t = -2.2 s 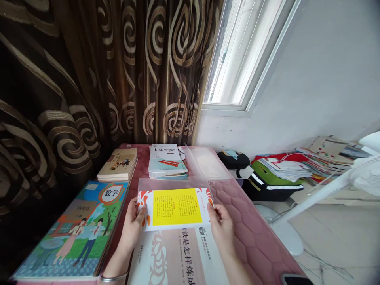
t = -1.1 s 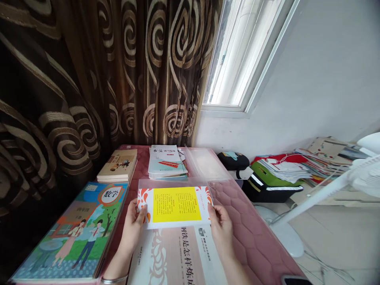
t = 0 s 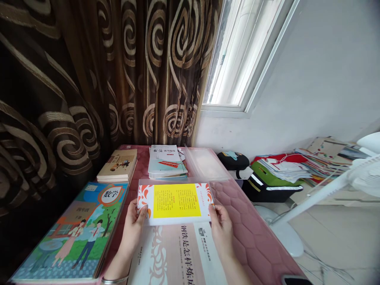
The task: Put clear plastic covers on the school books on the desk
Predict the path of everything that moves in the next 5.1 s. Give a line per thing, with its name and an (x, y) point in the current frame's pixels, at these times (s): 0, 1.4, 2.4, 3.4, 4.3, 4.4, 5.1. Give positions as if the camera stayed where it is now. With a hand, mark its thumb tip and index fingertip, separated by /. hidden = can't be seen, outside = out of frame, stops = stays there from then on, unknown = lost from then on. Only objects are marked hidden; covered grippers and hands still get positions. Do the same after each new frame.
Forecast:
right hand: (210, 205)/(209, 211) (209, 205)/(208, 211) (209, 205)/(211, 208) (208, 205)/(206, 209) (209, 204)/(207, 211) (208, 205)/(206, 208) (199, 193)/(200, 199)

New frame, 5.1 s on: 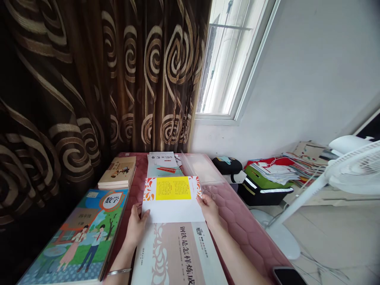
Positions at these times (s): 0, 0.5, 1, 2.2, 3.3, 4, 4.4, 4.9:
clear plastic book cover: (173, 188) (171, 195) (171, 197) (170, 197) (170, 197) (172, 198) (170, 198) (174, 198)
left hand: (150, 209)/(143, 205) (148, 209)/(143, 207) (155, 218)/(160, 205) (155, 196)/(152, 188) (152, 197)/(150, 189) (162, 197)/(160, 188) (157, 215)/(155, 204) (156, 218)/(154, 208)
right hand: (196, 195)/(197, 201) (194, 198)/(193, 200) (194, 201)/(194, 199) (181, 194)/(187, 187) (185, 195)/(190, 188) (180, 196)/(184, 189) (181, 198)/(183, 191) (148, 202)/(145, 196)

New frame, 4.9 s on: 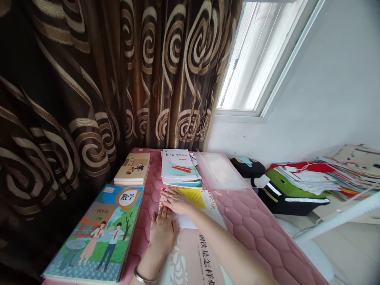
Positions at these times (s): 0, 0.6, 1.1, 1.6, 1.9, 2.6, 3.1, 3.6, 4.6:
left hand: (172, 220)/(169, 209) (172, 220)/(170, 209) (172, 220)/(171, 211) (172, 220)/(171, 212) (172, 219)/(170, 208) (184, 219)/(182, 208) (220, 220)/(212, 207) stops
right hand: (163, 202)/(159, 194) (162, 203)/(158, 198) (163, 207)/(158, 205) (162, 206)/(158, 204) (160, 197)/(158, 193) (211, 206)/(206, 207) (209, 190)/(217, 193) (211, 201)/(218, 201) (211, 189)/(216, 192)

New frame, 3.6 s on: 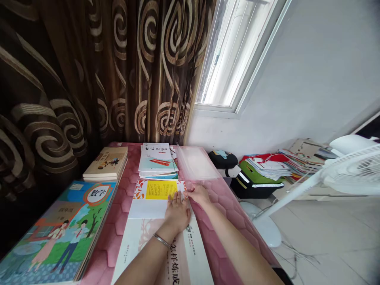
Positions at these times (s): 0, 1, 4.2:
yellow book with orange and white patterned borders: (159, 224) (160, 223) (160, 232)
clear plastic book cover: (161, 192) (160, 192) (127, 225)
right hand: (185, 192)/(191, 192) (185, 181)/(190, 183) (190, 189)/(189, 189)

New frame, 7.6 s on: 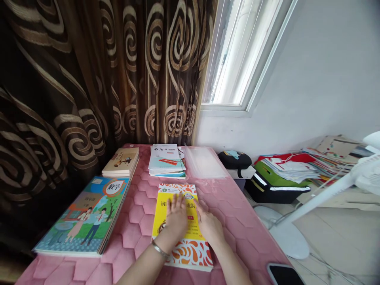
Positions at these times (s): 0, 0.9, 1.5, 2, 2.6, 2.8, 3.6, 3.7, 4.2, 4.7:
yellow book with orange and white patterned borders: (180, 224) (180, 223) (178, 222) (179, 221) (179, 220) (183, 208) (172, 216) (173, 217) (174, 222) (176, 223)
clear plastic book cover: (180, 224) (180, 223) (177, 221) (179, 221) (179, 221) (182, 208) (171, 219) (173, 220) (174, 225) (175, 225)
left hand: (180, 210)/(182, 196) (172, 246)/(175, 225) (168, 245)/(172, 225) (168, 245)/(173, 226) (169, 245)/(171, 225) (172, 235)/(174, 214) (152, 246)/(163, 237) (149, 242)/(158, 230) (148, 248)/(157, 234) (139, 231)/(147, 235)
right hand: (200, 213)/(194, 200) (202, 213)/(195, 200) (194, 238)/(196, 221) (201, 227)/(200, 228) (192, 227)/(191, 221) unknown

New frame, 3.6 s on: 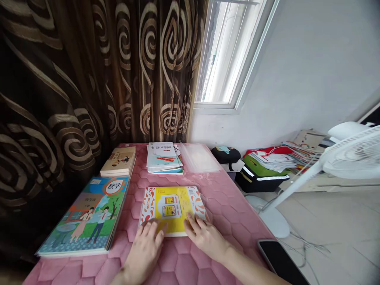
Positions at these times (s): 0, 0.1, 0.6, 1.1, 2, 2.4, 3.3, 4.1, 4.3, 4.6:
clear plastic book cover: (173, 212) (174, 213) (176, 217) (178, 217) (169, 169) (172, 173) (173, 180) stops
left hand: (157, 238)/(167, 228) (153, 235)/(162, 223) (153, 241)/(161, 227) (144, 226)/(151, 228) (154, 161)/(152, 160) (161, 174)/(163, 168) (158, 247)/(164, 222) (156, 244)/(164, 224) (156, 243)/(163, 225) (156, 242)/(163, 227)
right hand: (193, 228)/(183, 222) (194, 230)/(183, 223) (206, 242)/(194, 235) (216, 221)/(209, 224) (188, 160)/(187, 156) (182, 162)/(184, 156) (205, 239)/(196, 223) (206, 239)/(196, 225) stops

